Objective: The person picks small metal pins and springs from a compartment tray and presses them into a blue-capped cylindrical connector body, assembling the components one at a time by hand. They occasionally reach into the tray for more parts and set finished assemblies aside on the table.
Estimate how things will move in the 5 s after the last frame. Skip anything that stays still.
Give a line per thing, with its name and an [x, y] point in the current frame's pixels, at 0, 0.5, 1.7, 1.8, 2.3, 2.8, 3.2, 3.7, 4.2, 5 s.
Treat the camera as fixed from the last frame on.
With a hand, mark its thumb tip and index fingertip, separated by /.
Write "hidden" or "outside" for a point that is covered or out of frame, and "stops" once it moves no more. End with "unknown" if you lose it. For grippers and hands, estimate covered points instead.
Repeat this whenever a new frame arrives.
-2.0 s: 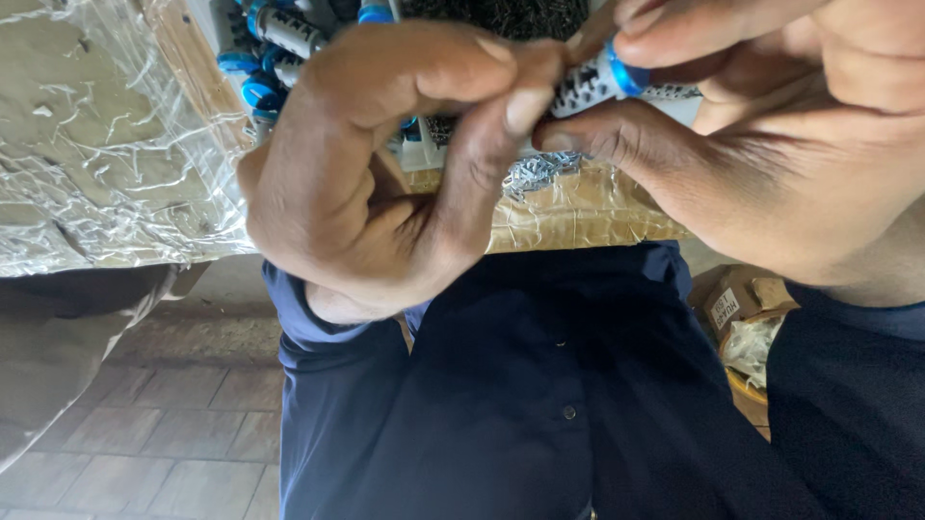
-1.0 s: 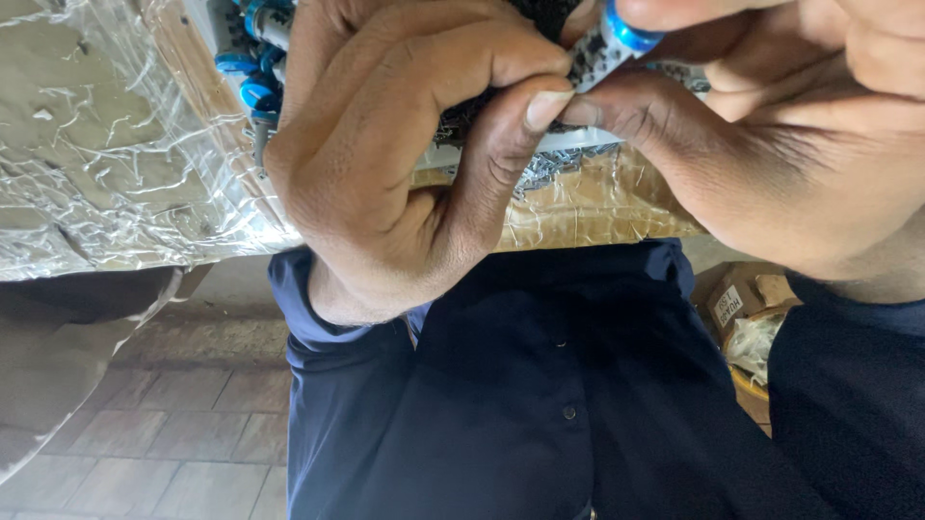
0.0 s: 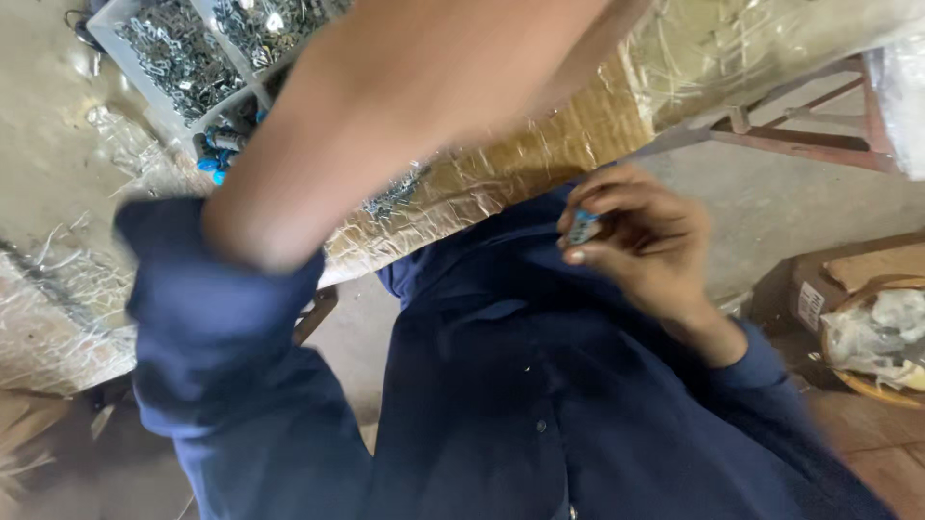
blue-capped grey lock cylinder: [582, 227] [544, 242] [642, 208] [624, 232] [516, 270] [456, 305] [477, 285] [493, 272] [489, 272] [472, 300]
right hand: [567, 248]/[582, 207] [541, 263]/[550, 227] [630, 240]/[654, 186] [615, 259]/[632, 207] [529, 287]/[517, 247] [478, 331]/[458, 305] [486, 308]/[464, 272] [503, 293]/[487, 247] [495, 295]/[477, 249] [488, 322]/[470, 288]

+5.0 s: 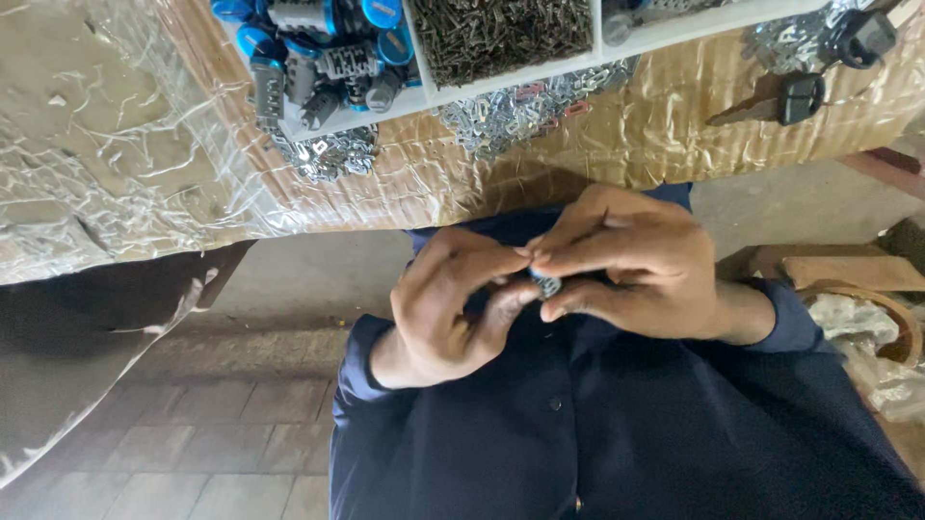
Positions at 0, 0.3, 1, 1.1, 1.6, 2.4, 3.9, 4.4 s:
blue-capped grey lock cylinder: [545, 280] [605, 262] [552, 273] [558, 265] [607, 266] [593, 259] [606, 248] [535, 297]
left hand: [534, 270]/[525, 243] [524, 209]/[529, 198] [541, 272]/[540, 272] [547, 284]/[552, 277] [542, 206]/[546, 171] [573, 276]/[589, 270] [541, 246]/[532, 250] [535, 325]/[522, 290]
right hand: [555, 309]/[549, 268] [607, 283]/[608, 235] [563, 289]/[556, 243] [570, 287]/[562, 246] [618, 282]/[617, 236] [588, 290]/[595, 243] [610, 272]/[622, 220] [548, 316]/[536, 273]

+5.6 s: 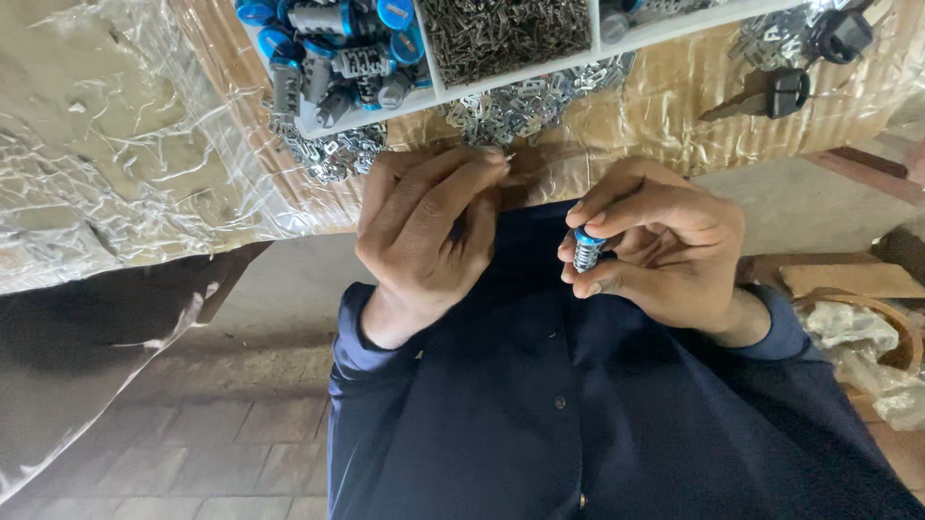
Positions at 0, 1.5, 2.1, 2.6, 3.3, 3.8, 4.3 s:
blue-capped grey lock cylinder: [587, 250] [864, 199] [555, 271] [557, 297] [566, 304] [559, 297] [492, 364]
black-headed keys on a ring: [812, 65] [800, 70] [479, 319] [493, 333] [541, 353] [501, 343] [480, 411]
left hand: [481, 178]/[491, 164] [713, 119]/[760, 78] [486, 297]/[488, 285] [483, 324]/[488, 321] [535, 343]/[546, 333] [507, 329]/[516, 313] [501, 376]/[535, 356]
right hand: [586, 277]/[591, 225] [837, 210]/[879, 181] [568, 276]/[572, 249] [563, 304]/[594, 288] [575, 313]/[595, 291] [568, 304]/[593, 285] [543, 348]/[529, 294]

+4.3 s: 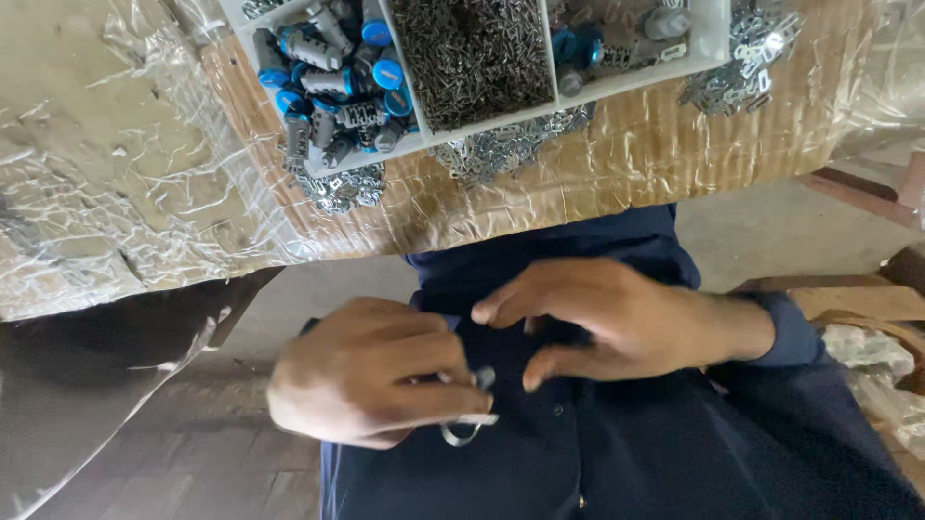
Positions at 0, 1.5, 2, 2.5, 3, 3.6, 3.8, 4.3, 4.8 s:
blue-capped grey lock cylinder: hidden [561, 26] [548, 19] [539, 78] [526, 89] [550, 30] [541, 60] stops
left hand: [488, 390]/[517, 370] [497, 48]/[470, 32] [493, 44]/[482, 16] [519, 110]/[491, 70] [523, 92]/[484, 82] [501, 44]/[474, 27] [514, 80]/[488, 54] [531, 95]/[489, 66] [505, 98]/[452, 82]
right hand: [533, 366]/[518, 315] [569, 23]/outside [562, 70]/outside [568, 93]/[574, 25] [551, 115]/[550, 67] [561, 78]/outside [555, 95]/[563, 6] [553, 101]/[558, 22] [550, 103]/[553, 30]

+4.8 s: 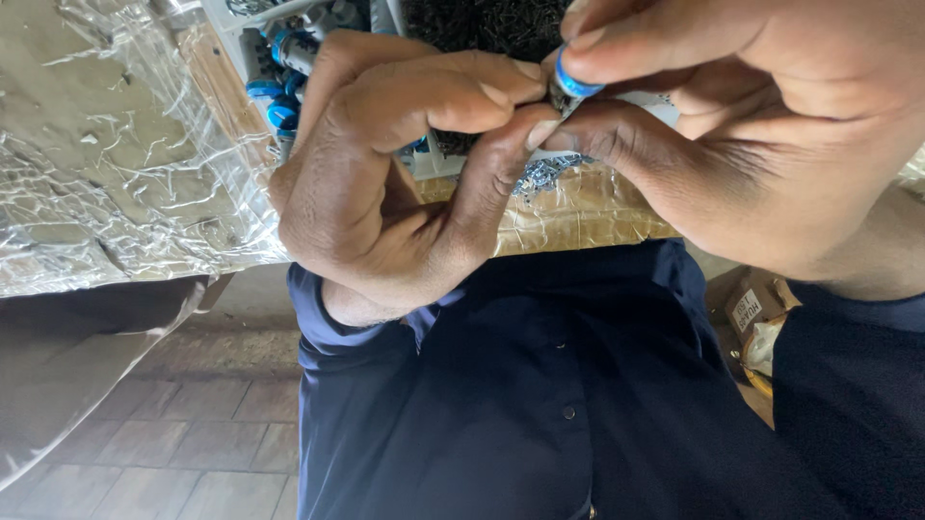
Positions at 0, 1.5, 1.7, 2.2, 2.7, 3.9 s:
blue-capped grey lock cylinder: [571, 84] [596, 29] [598, 28] [608, 39] [605, 40] [601, 46]
left hand: [530, 123]/[474, 109] [526, 34]/[518, 5] [506, 63]/[503, 49] [529, 46]/[514, 30] [534, 78]/[513, 49] [539, 81]/[514, 63]
right hand: [578, 125]/[593, 50] [598, 80]/[608, 51] [613, 80]/[628, 41] [611, 89]/[639, 69] [613, 92]/[632, 57] [594, 83]/[623, 25]

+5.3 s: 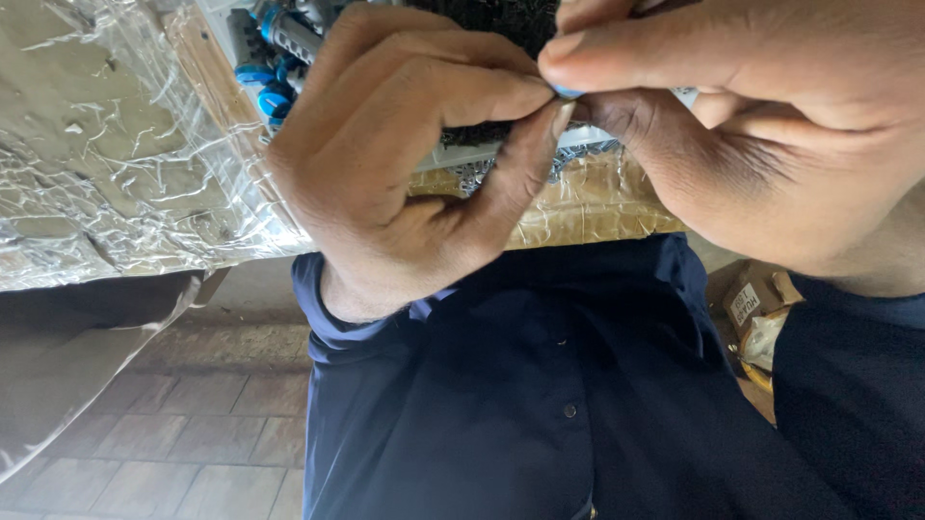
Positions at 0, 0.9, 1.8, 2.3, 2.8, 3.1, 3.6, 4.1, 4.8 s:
blue-capped grey lock cylinder: [567, 88] [868, 225] [829, 217] [872, 98] [814, 268] [733, 309] [614, 283] [537, 327] [555, 294]
black-headed keys on a ring: hidden hidden [596, 305] [810, 139] [827, 140] stops
left hand: [555, 110]/[512, 93] [693, 115]/[701, 82] [539, 295]/[563, 274] [663, 182]/[730, 161] [605, 210]/[642, 189] [637, 221]/[658, 189] [511, 262]/[518, 267] [539, 334]/[521, 311] [442, 240]/[394, 207]
right hand: [611, 84]/[589, 42] [826, 227]/outside [781, 248]/[868, 222] [832, 152]/outside [766, 297]/[851, 236] [708, 328]/[757, 286] [615, 308]/[624, 258] [546, 336]/[531, 307] [562, 316]/[550, 269]

